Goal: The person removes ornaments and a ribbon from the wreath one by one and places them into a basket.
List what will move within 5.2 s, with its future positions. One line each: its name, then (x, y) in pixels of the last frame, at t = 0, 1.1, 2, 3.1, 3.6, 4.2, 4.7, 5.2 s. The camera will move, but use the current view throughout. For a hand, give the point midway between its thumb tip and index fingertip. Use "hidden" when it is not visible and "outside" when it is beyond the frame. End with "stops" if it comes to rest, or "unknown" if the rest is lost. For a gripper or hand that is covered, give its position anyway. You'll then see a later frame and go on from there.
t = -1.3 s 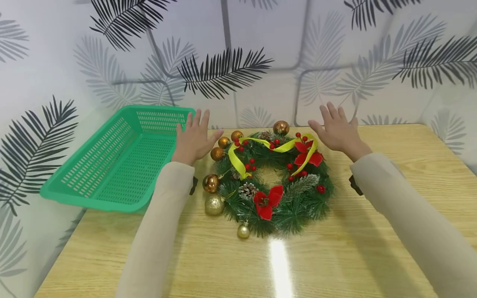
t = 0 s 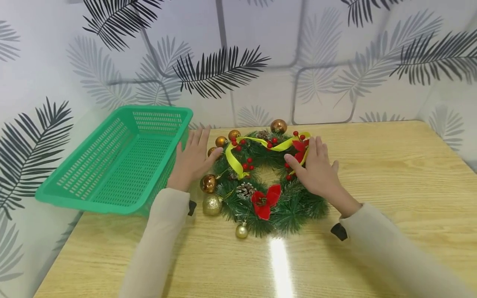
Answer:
shiny bronze ball ornament: (209, 183) (209, 183) (209, 183) (209, 184) (209, 178) (217, 164) (207, 156) (184, 143)

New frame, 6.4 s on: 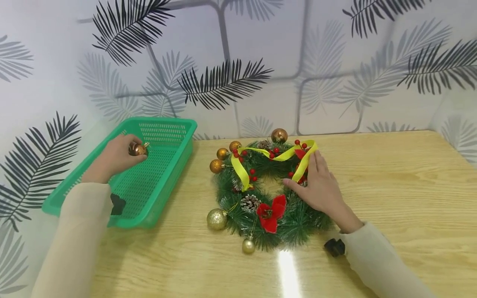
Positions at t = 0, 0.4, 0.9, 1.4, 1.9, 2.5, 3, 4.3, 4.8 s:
shiny bronze ball ornament: (137, 149) (137, 156) (146, 173) (158, 166) stops
large glittery gold ball ornament: (217, 219) (217, 219) (217, 219) (217, 219) (217, 219) (217, 219) (217, 219) (217, 212) (212, 201)
left hand: (154, 150) (152, 157) (154, 160) (158, 154) (172, 147) (202, 159) (219, 190) (225, 209) (221, 198)

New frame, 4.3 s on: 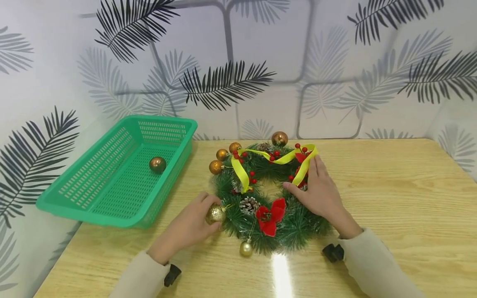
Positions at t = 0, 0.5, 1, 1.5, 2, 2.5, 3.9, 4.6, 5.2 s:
large glittery gold ball ornament: (215, 214) (211, 203) (207, 197) (193, 178) (172, 160) (156, 145) (130, 157) (130, 159) (140, 165)
left hand: (224, 210) (220, 199) (216, 194) (203, 175) (184, 159) (169, 146) (144, 154) stops

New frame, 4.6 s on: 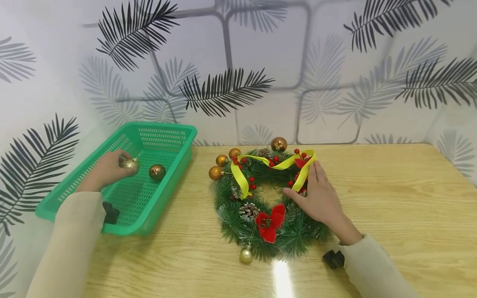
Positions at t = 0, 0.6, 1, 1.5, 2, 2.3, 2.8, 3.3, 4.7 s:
large glittery gold ball ornament: (130, 166) (140, 171) (153, 158) stops
left hand: (144, 164) (145, 161) (148, 156) (167, 148) (193, 147) (204, 153) (218, 163) (223, 169) (223, 168)

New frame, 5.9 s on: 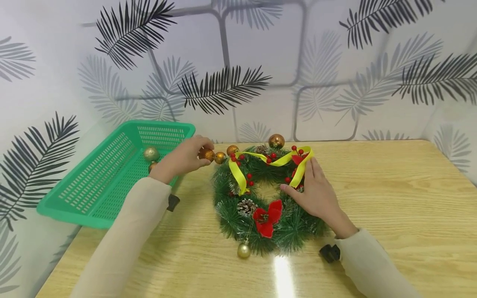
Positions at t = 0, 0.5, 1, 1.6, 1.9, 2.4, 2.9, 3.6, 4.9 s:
small orange ball ornament: (208, 155) (194, 146) (178, 143) (153, 147) (143, 151) (136, 156) (135, 162) (137, 167) hidden
left hand: (215, 156) (202, 148) (186, 144) (165, 148) (156, 151) (150, 155) (149, 161) (151, 165) (154, 161)

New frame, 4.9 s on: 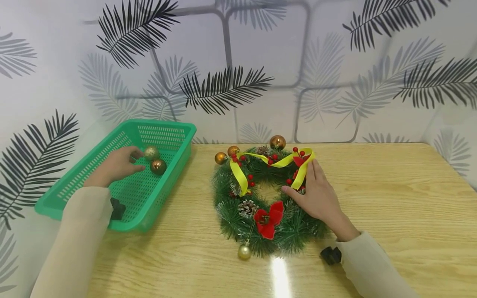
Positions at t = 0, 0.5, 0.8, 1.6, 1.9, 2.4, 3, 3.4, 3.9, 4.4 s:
left hand: (154, 161) (165, 155) (172, 152) (202, 163) (211, 175) (226, 198) (244, 227) (246, 236) (244, 242) (246, 238)

